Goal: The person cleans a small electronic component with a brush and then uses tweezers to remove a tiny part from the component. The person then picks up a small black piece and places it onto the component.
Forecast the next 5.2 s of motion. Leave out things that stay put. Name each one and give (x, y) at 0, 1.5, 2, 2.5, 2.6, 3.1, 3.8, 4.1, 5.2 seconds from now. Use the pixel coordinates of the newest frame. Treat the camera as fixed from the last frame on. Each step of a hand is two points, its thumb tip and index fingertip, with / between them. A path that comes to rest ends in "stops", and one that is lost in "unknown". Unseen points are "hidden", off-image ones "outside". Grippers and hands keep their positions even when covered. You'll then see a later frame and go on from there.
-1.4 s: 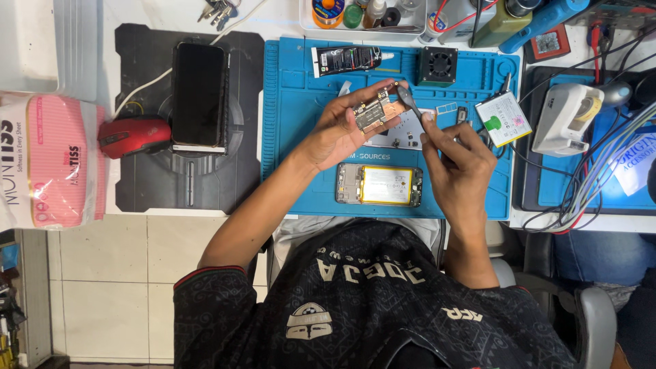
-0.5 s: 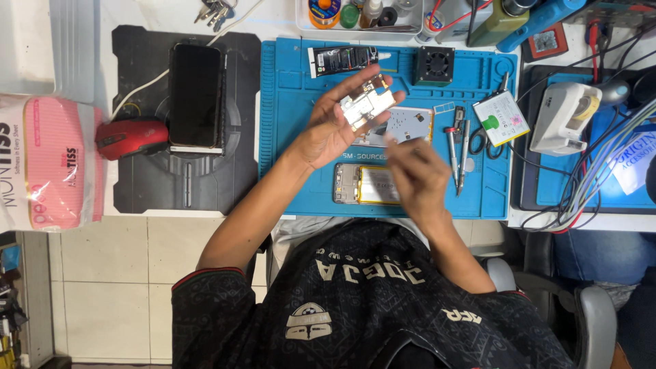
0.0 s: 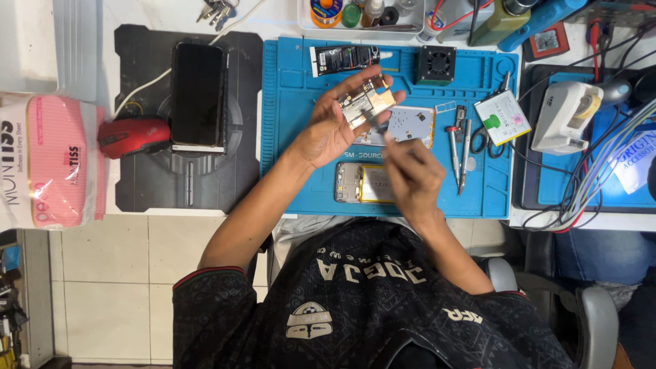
black and red toothbrush: (390, 141) (386, 143) (440, 143) (485, 160) (493, 164) (475, 137) (474, 150) (470, 147) (431, 112)
phone motherboard with copper shielding: (366, 103) (374, 108) (380, 113) (343, 124) (334, 129) (326, 128) (314, 126) stops
left hand: (336, 106)/(379, 68) (350, 125)/(384, 80) (353, 119)/(397, 89) (358, 146)/(350, 110) (353, 149)/(338, 110) (341, 153)/(329, 114) (385, 140)/(377, 132) (390, 135)/(378, 132) (395, 101)/(407, 102)
right hand: (387, 151)/(388, 130) (389, 153)/(386, 132) (434, 166)/(446, 140) (482, 176)/(491, 161) (484, 180)/(493, 165) (473, 150)/(482, 138) (470, 164)/(479, 146) (465, 160)/(475, 143) (434, 127)/(436, 105)

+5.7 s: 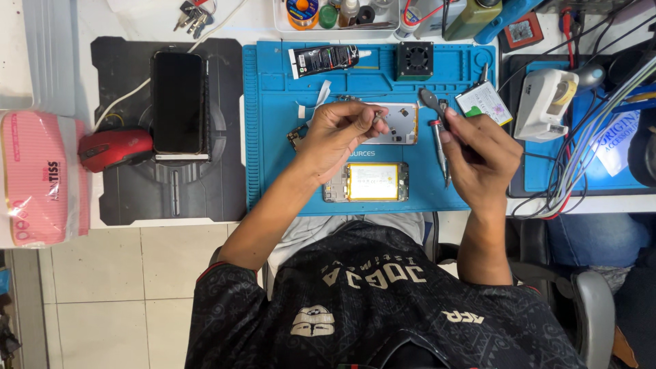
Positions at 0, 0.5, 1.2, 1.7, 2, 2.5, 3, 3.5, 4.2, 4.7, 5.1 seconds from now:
black and red toothbrush: (446, 117) (422, 111) (405, 105) (397, 100) (405, 121) (406, 129) (410, 126) (406, 126) (408, 124) (409, 125) (418, 101)
tiny black camera module: (378, 115) (391, 129) (385, 118) (380, 121) (375, 120) (375, 127) (377, 120) (375, 121) (374, 117) (376, 117) (333, 112)
left hand: (367, 114)/(379, 114) (386, 133)/(392, 118) (380, 127)/(381, 110) (373, 132)/(380, 119) (364, 129)/(375, 120) (365, 135)/(375, 125) (365, 130)/(376, 121) (362, 127)/(373, 121) (364, 128)/(374, 119) (365, 129)/(374, 119) (330, 120)/(329, 107)
right hand: (440, 132)/(449, 108) (396, 138)/(398, 130) (398, 121)/(400, 123) (393, 118)/(398, 111) (404, 133)/(399, 109) (417, 145)/(407, 123) (421, 144)/(409, 122) (417, 147)/(407, 122) (416, 144)/(406, 117) (414, 147)/(404, 121) (412, 116)/(421, 103)

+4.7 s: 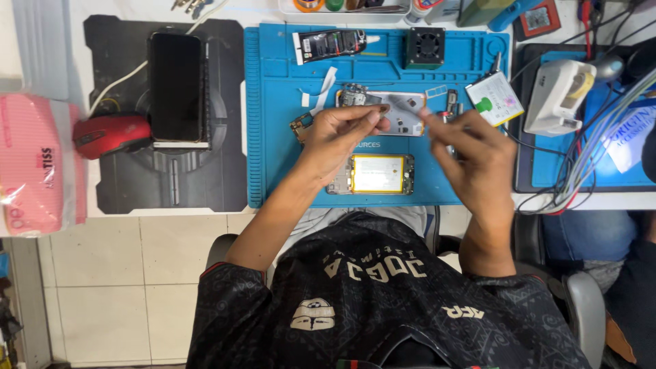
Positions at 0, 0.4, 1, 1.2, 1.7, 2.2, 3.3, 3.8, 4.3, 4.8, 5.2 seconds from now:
black and red toothbrush: (420, 118) (428, 92) (420, 89) (425, 85) (427, 112) (436, 112) (415, 122) (418, 118) (413, 116) (412, 117) (426, 116)
tiny black camera module: (384, 108) (339, 101) hidden hidden hidden hidden hidden hidden hidden hidden hidden
tiny black camera module: (412, 101) (412, 101) (405, 111) (403, 114) (397, 123) (404, 118) hidden (382, 107) stops
left hand: (373, 120)/(382, 110) (337, 110)/(336, 96) (303, 118)/(304, 106) (304, 122)/(303, 101) (386, 126)/(389, 101) (399, 127)/(406, 111) (382, 118)/(389, 113) (375, 114)/(383, 113) (371, 111)/(379, 110) stops
right hand: (424, 141)/(415, 113) (421, 108)/(431, 94) (415, 105)/(425, 99) (419, 103)/(429, 98) (401, 130)/(405, 121) (406, 126)/(410, 119) (427, 132)/(423, 110) (424, 130)/(421, 108) (417, 128)/(417, 105) (423, 133)/(422, 108) (427, 131)/(425, 108)

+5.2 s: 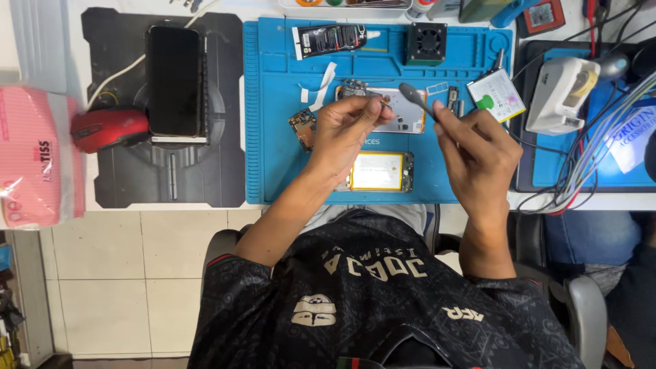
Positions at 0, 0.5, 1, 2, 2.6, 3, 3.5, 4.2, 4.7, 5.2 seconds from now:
black and red toothbrush: (429, 112) (432, 111) (450, 102) (420, 111) (424, 106) (405, 102) (399, 100) (399, 102) (423, 94) (432, 90)
tiny black camera module: (385, 99) (386, 98) (387, 99) (385, 97) (333, 90) (303, 114) (302, 116) hidden hidden hidden
tiny black phone part: (404, 126) (404, 126) (404, 126) (404, 126) (404, 126) hidden hidden hidden (401, 114) (412, 115)
left hand: (373, 104)/(384, 105) (376, 105)/(385, 106) (376, 107)/(386, 106) (373, 105)/(383, 103) (327, 95)/(330, 94) (303, 117)/(300, 117) (302, 122)/(299, 125) (296, 119)/(295, 116) (397, 126)/(401, 102) (411, 123)/(411, 108)
right hand: (429, 127)/(429, 104) (432, 125)/(435, 101) (439, 118)/(444, 94) (421, 125)/(425, 99) (413, 126)/(426, 103) (397, 119)/(414, 112) (398, 117)/(411, 110) (402, 118)/(410, 110) (404, 117)/(407, 113) (416, 117)/(409, 122)

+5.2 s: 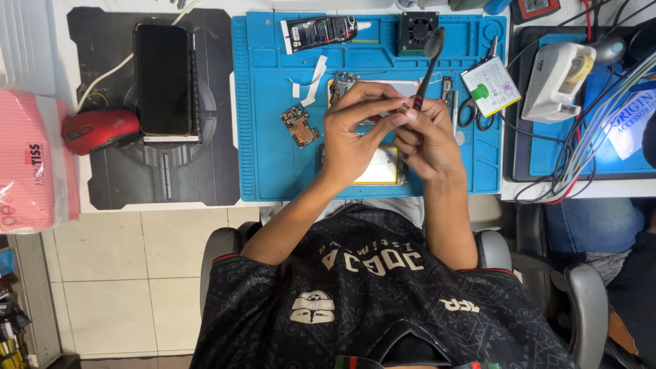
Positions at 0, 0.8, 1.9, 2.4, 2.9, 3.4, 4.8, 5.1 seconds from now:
black and red toothbrush: (425, 82) (425, 112) (419, 111) (413, 109) (415, 106) (426, 97) (395, 104) (394, 104)
tiny black phone part: (405, 109) (387, 96) hidden hidden (386, 100) (389, 101) hidden hidden
left hand: (404, 116)/(404, 101) (384, 109)/(383, 95) (383, 109)/(385, 99) (381, 107)/(383, 100) (381, 108)/(383, 98) (385, 111)/(388, 101) (374, 123)/(385, 116) (376, 124)/(385, 116)
right hand: (410, 110)/(403, 116) (416, 120)/(417, 104) (423, 116)/(426, 94) (422, 117)/(426, 96) (425, 118)/(432, 95) (431, 111)/(437, 93) (397, 121)/(405, 107) (395, 121)/(405, 108)

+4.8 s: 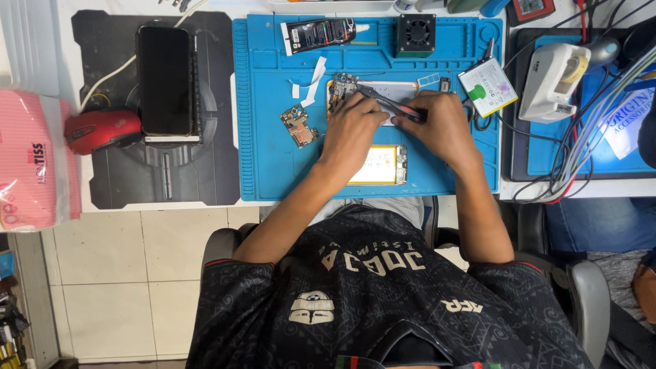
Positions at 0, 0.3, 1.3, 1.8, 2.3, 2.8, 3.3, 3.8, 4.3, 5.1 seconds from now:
black and red toothbrush: (396, 105) (395, 105) (424, 84) (442, 88) (442, 101) (411, 100) (417, 103) (420, 104) (414, 105) (408, 102)
tiny black part with gold connector: hidden hidden (410, 115) (404, 111) (404, 107) (380, 96) (383, 99) (381, 94) (383, 99) (378, 96)
left hand: (375, 124)/(386, 117) (377, 125)/(386, 117) (406, 123)/(412, 101) (403, 125)/(406, 95) (394, 116)/(401, 100) (374, 103)/(382, 90) (373, 103)/(379, 90) (371, 105)/(376, 90) (374, 107)/(380, 95) (370, 105)/(376, 95)
right hand: (398, 122)/(406, 108) (396, 121)/(406, 109) (419, 105)/(416, 112) (415, 109)/(409, 111) (412, 108)/(413, 99) (416, 105)/(415, 87) stops

